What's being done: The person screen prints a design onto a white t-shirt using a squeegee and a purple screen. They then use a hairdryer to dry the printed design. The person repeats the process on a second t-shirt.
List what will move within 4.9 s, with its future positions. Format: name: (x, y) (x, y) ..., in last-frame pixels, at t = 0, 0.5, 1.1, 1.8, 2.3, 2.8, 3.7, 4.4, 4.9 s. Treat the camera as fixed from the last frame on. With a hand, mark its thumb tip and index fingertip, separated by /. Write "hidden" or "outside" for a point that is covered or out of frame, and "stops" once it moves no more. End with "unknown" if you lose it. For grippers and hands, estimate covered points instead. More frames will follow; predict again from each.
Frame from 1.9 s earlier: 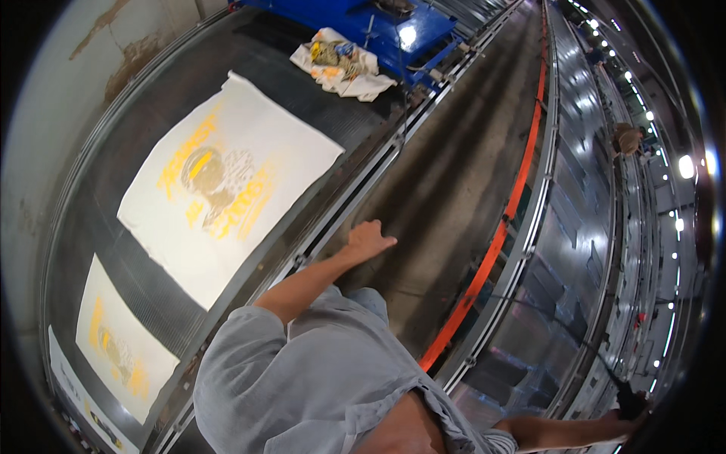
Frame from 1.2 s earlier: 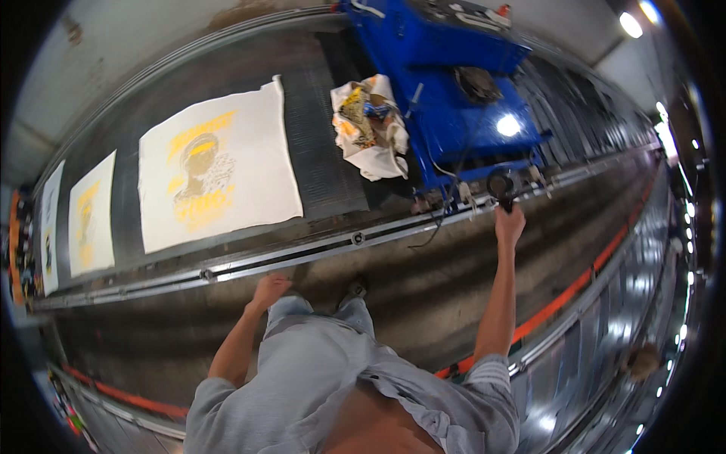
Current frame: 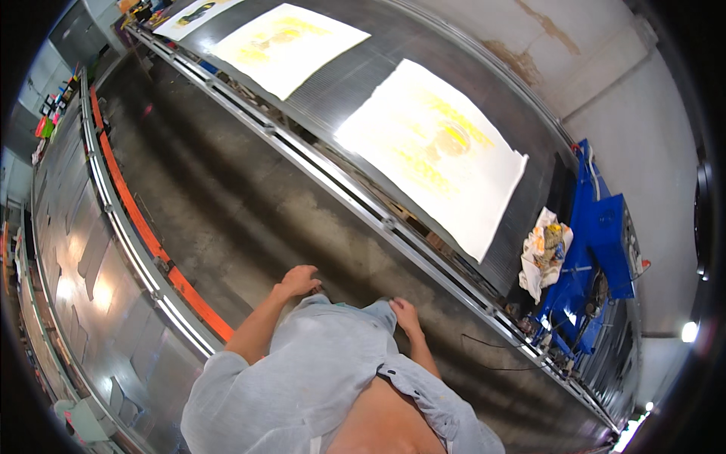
purple printing screen with dice design: hidden hidden (129, 34) (129, 34) (129, 34) (129, 34) (129, 34) (126, 34) (117, 50)
left hand: (319, 282)/(314, 269) (229, 252)/(227, 256) (200, 233)/(203, 239) (133, 117)/(133, 122) (126, 141)/(128, 144) (110, 86)/(111, 89) (103, 64)/(104, 66) (106, 59)/(107, 62) (122, 51)/(124, 51)
right hand: (394, 303)/(395, 304) (342, 241)/(349, 246) (169, 108)/(174, 111) (157, 80)/(160, 82) (139, 74)/(143, 75) (133, 68)/(139, 69) (126, 46)/(128, 46) (118, 31)/(116, 32) (106, 57)/(104, 60)

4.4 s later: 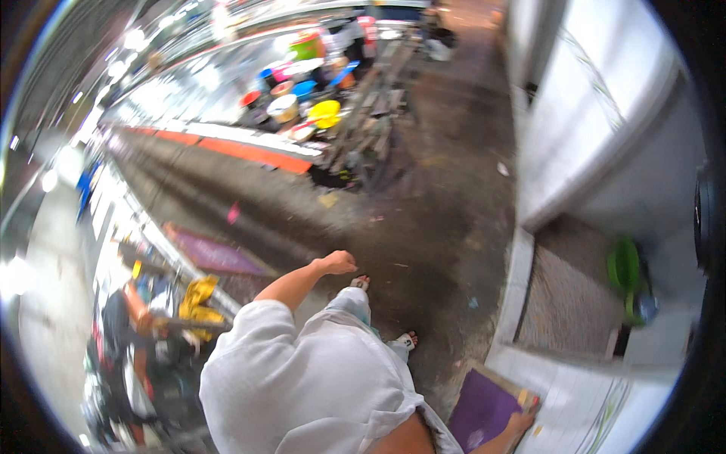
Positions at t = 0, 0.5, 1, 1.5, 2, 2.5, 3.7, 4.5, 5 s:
purple printing screen with dice design: (485, 411) (423, 339) (345, 243) (231, 180) (150, 159) (108, 159) (110, 142) (86, 196) (97, 209)
left hand: (355, 270)/(352, 266) (303, 305)/(299, 307) (278, 255)/(280, 258) (205, 163)/(221, 179) (155, 154)/(152, 154) (91, 163)/(89, 164) (102, 154)/(105, 157) (88, 190)/(89, 195) (97, 201)/(97, 204)
right hand: (525, 409)/(536, 403) (453, 305)/(461, 295) (362, 249)/(367, 242) (228, 169)/(225, 164) (161, 166)/(157, 157) (142, 141)/(146, 137) (125, 111)/(128, 114) (88, 168)/(87, 167) (92, 186)/(91, 187)

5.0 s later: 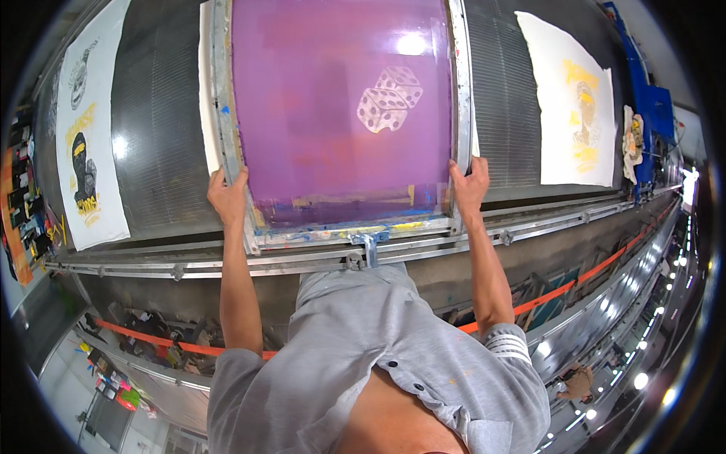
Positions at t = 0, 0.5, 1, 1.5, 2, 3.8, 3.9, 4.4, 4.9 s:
purple printing screen with dice design: (343, 108) (343, 120) (345, 117) (347, 118) (324, 87) (102, 177) (102, 175) stops
left hand: (244, 170)/(236, 165) (240, 181)/(223, 170) (259, 167)/(243, 152) (415, 164)/(401, 111) (331, 178)/(295, 145) (104, 209)/(97, 189) (107, 210)/(99, 190) (109, 200)/(104, 172) (116, 197)/(110, 167)
right hand: (452, 164)/(463, 157) (445, 170)/(468, 155) (448, 163)/(468, 148) (451, 165)/(470, 149) (458, 153)/(472, 144) (144, 201)/(145, 187) (144, 201)/(144, 187) (143, 205)/(143, 187) (135, 196)/(142, 178)

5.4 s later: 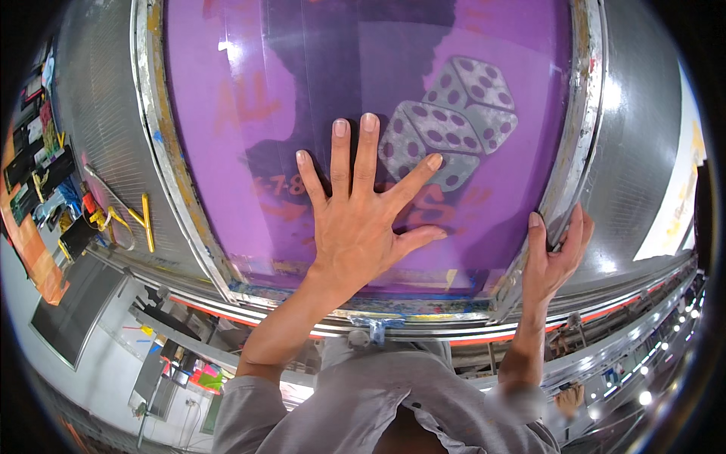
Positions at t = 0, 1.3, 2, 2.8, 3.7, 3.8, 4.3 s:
purple printing screen with dice design: (363, 125) (367, 132) (369, 112) (367, 111) (374, 138) (373, 141) (371, 150)
right hand: (535, 216)/(571, 198) (535, 220)/(571, 197) (530, 225)/(569, 203) (527, 228)/(568, 205) (538, 219)/(571, 196) (538, 218)/(571, 195) (542, 211)/(575, 191)

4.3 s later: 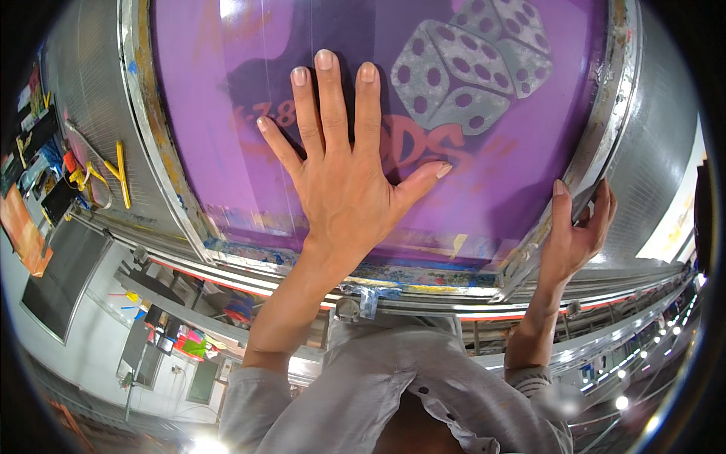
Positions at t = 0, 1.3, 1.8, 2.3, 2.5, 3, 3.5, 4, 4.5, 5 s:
purple printing screen with dice design: (374, 96) (380, 72) (383, 62) (379, 64) (382, 56) (386, 52) (387, 58) (390, 31) outside (472, 49)
right hand: (561, 184)/(597, 168) (554, 195)/(591, 176) (554, 199)/(593, 174) (549, 204)/(592, 177) (548, 205)/(593, 177) (546, 208)/(591, 178) (548, 211)/(593, 180) (560, 187)/(593, 171) (555, 161)/(591, 158) (486, 247)/(529, 230)

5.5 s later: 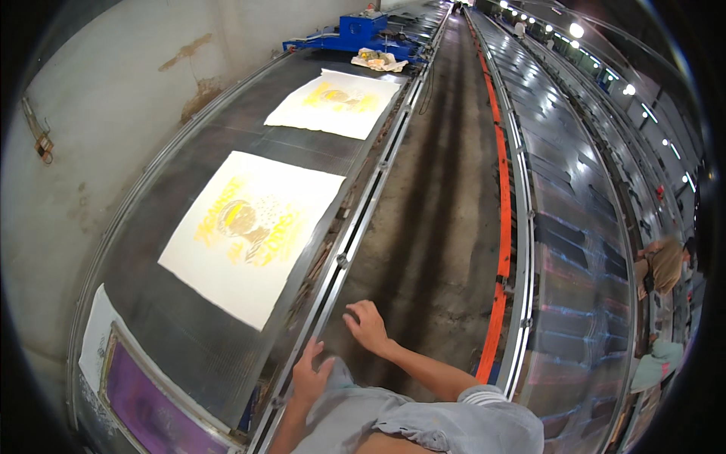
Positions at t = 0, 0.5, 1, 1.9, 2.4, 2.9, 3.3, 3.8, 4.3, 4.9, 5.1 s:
crumpled cream t-shirt with orange and black print: (378, 60) (378, 60) (378, 60) (380, 58) (421, 28) (441, 66) (426, 178) (254, 266) (243, 324) (212, 312) (139, 287)
left hand: (331, 361)/(312, 340) (413, 204)/(411, 196) (446, 120)/(446, 121) (372, 73)/(372, 77) (425, 37)/(426, 32) (402, 86)/(393, 78) (387, 211)/(371, 198) (217, 347)/(203, 338) (232, 369)/(224, 376) (187, 341)/(195, 342) (48, 296)/(52, 284)
right hand: (347, 320)/(350, 309) (460, 314)/(460, 320) (460, 238)/(460, 241) (480, 162)/(480, 166) (470, 107)/(470, 111) (454, 126)/(444, 124) (439, 181)/(420, 192) (321, 237)/(305, 236) (302, 308)/(302, 311) (212, 203)/(212, 197) unknown

